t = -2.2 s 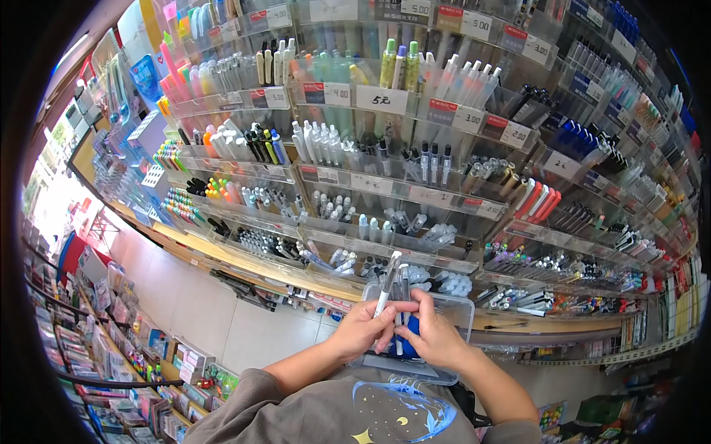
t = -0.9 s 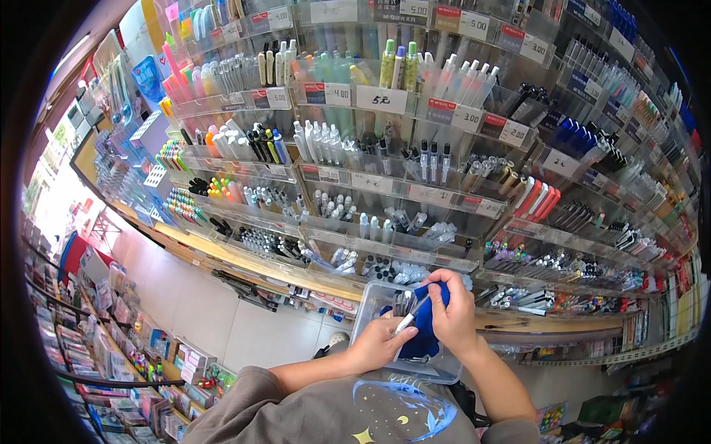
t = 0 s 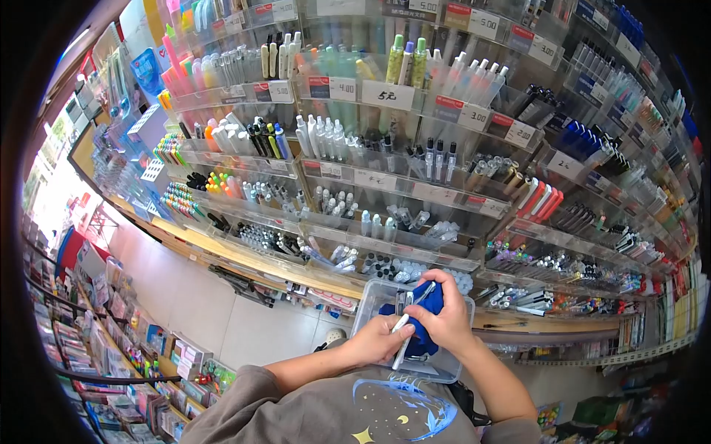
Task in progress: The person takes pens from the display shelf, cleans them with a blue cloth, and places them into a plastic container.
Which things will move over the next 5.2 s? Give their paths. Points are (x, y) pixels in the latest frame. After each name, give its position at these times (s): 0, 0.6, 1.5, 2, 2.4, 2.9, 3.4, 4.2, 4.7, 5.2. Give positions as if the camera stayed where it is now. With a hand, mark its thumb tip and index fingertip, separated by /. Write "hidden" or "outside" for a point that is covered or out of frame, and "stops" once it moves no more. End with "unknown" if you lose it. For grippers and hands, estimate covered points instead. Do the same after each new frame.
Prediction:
blue cloth: (422, 320) (428, 317) (405, 329) (399, 335) (403, 343) (403, 331) (409, 338) (404, 338) (406, 340) (407, 333)
bunch of white and gray pens: (409, 314) (412, 316) (376, 285) (350, 267) (386, 301) (425, 316) (620, 89) outside outside outside
left hand: (414, 327)/(416, 340) (413, 323)/(423, 340) (393, 301)/(398, 297) (346, 260)/(362, 261) (392, 308)/(398, 308) (413, 354)/(403, 363) (412, 349)/(415, 345) (411, 352)/(415, 349) (411, 350)/(414, 347) (390, 321)/(401, 316)
right hand: (413, 300)/(428, 274) (435, 278)/(431, 269) (386, 332)/(406, 284) (399, 330)/(399, 302) (398, 323)/(409, 312) (418, 296)/(419, 297) unknown

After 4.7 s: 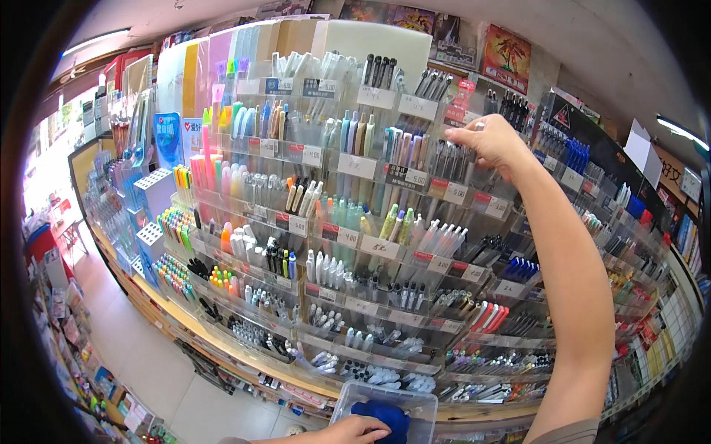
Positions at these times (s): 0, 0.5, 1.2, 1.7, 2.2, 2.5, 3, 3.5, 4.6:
blue cloth: (383, 421) (385, 415) (390, 404) (486, 373) (478, 376) (484, 373) (420, 405) (401, 395) (398, 397)
bunch of white and gray pens: (474, 142) (476, 162) (476, 162) (476, 162) (476, 162) (476, 162) (476, 162) (476, 162) hidden
pair of black pens with clear caps: hidden hidden hidden (387, 426) (385, 441) (379, 439) (364, 410) (373, 385) (380, 396)
left hand: (385, 432)/(387, 431) (367, 410)/(376, 407) (362, 398)/(367, 395) (370, 436)/(369, 432) (355, 442)/(362, 437) (358, 442)/(355, 442) (342, 414)/(335, 411) (365, 400)/(374, 403) (376, 415)/(382, 417)
right hand: (447, 128)/(457, 143) (500, 141)/(492, 141) (407, 398)/(411, 397) (546, 331)/(533, 338) (525, 341)/(512, 349) (532, 337)/(518, 343) (419, 398)/(430, 401) (416, 369)/(409, 369) (396, 390)/(397, 376)

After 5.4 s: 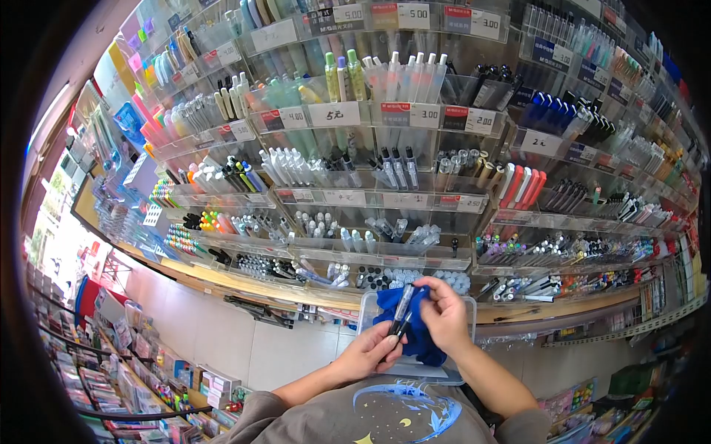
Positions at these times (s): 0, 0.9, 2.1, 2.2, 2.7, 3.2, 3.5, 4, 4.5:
blue cloth: (413, 324) (424, 317) (414, 316) (413, 316) (421, 312) (419, 316) (426, 311) (418, 313) (419, 311)
pair of black pens with clear caps: (401, 313) (408, 316) (397, 329) (400, 328) (399, 305) (399, 313) (407, 317) (404, 312) (404, 308)
left hand: (397, 340)/(406, 342) (397, 338)/(406, 338) (405, 340)/(399, 340) (406, 341)/(400, 340) (394, 329)/(392, 329) (396, 332)/(405, 335) (399, 336)/(408, 342) (402, 330)/(408, 332) (399, 328)/(404, 329)
right hand: (419, 301)/(416, 288) (445, 280)/(430, 285) (407, 307)/(419, 291) (411, 304)/(419, 291) (435, 292)/(428, 272) (419, 298)/(413, 280) (440, 283)/(428, 272) (425, 293)/(411, 285) (423, 293)/(409, 293)

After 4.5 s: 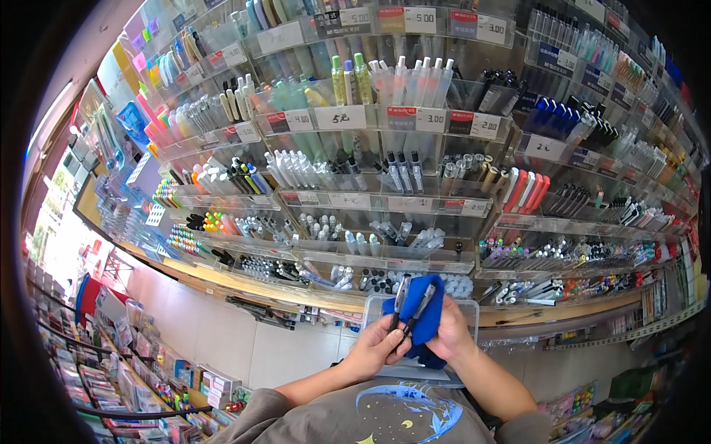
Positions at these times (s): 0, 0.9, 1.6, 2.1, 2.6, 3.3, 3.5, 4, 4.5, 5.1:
blue cloth: (422, 314) (399, 328) (419, 314) (417, 312) (406, 315) (409, 332) (405, 330) (421, 352) (421, 352) (405, 344)
pair of black pens with clear caps: (408, 311) (352, 285) (385, 294) (419, 316) (412, 303) (357, 301) (335, 294) (415, 321) (434, 319) outside
left hand: (403, 331)/(407, 331) (360, 300)/(375, 309) (390, 317)/(397, 319) (418, 335)/(417, 335) (403, 327)/(402, 325) (353, 283)/(360, 282) (307, 269)/(320, 269) (412, 332)/(406, 296) (402, 339)/(404, 311) (380, 332)/(385, 322)
right hand: (427, 296)/(413, 296) (388, 327)/(379, 318) (437, 294)/(421, 284) (446, 285)/(429, 284) (416, 304)/(407, 296) (379, 336)/(383, 319) (384, 343)/(383, 325) (408, 322)/(406, 314) (442, 318)/(444, 307) outside

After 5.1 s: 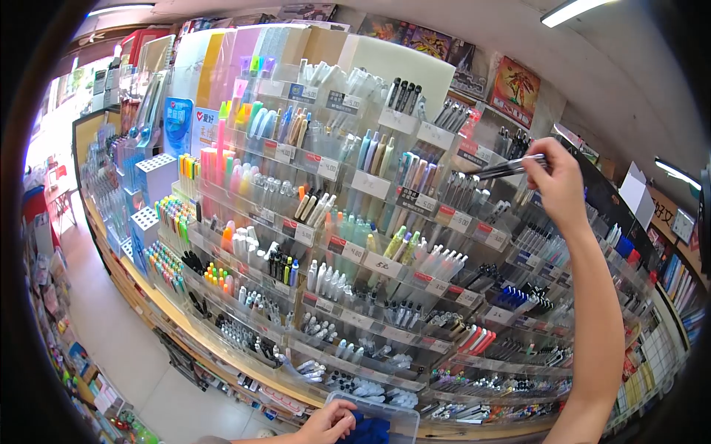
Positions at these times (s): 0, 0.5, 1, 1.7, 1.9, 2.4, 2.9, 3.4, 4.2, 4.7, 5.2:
blue cloth: (368, 430) (367, 422) (311, 423) (360, 435) (365, 430) (372, 429) (359, 416) (383, 421) (387, 431) (382, 431) (371, 427)
pair of black pens with clear caps: (509, 169) (463, 176) (470, 182) (493, 205) (499, 211) stops
left hand: (351, 417)/(355, 410) (350, 419)/(354, 411) (350, 420)/(352, 413) (351, 419)/(355, 414) (352, 420)/(355, 415) (365, 425)/(368, 415) (365, 401)/(369, 399) outside (488, 229)/(496, 224) (459, 269)/(467, 264) (471, 256)/(464, 252)
right hand: (526, 162)/(532, 160) (456, 165)/(471, 177) (479, 185)/(480, 174) (373, 430)/(382, 412) outside/(362, 443) (387, 415)/(382, 416) (359, 423)/(352, 415) (362, 428)/(360, 425) (371, 432)/(374, 434) (370, 437)/(374, 439) (359, 419)/(360, 422)

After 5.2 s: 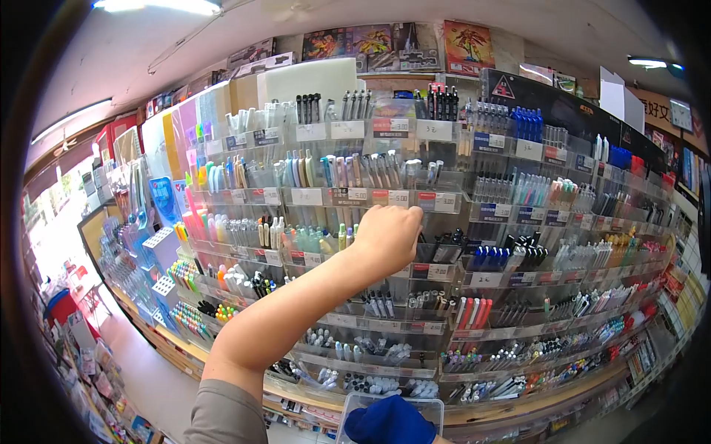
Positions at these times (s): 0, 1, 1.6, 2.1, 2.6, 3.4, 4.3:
left hand: (417, 229)/(410, 227) (473, 238)/(439, 232) (450, 231)/(444, 227) (465, 246)/(470, 238) (451, 239)/(456, 232) (443, 258)/(451, 243) (464, 239)/(446, 231)
right hand: (374, 416)/(376, 419) (389, 405)/(387, 424) (380, 425)/(378, 436) (376, 443)/(379, 443) (373, 442)/(372, 439) outside outside

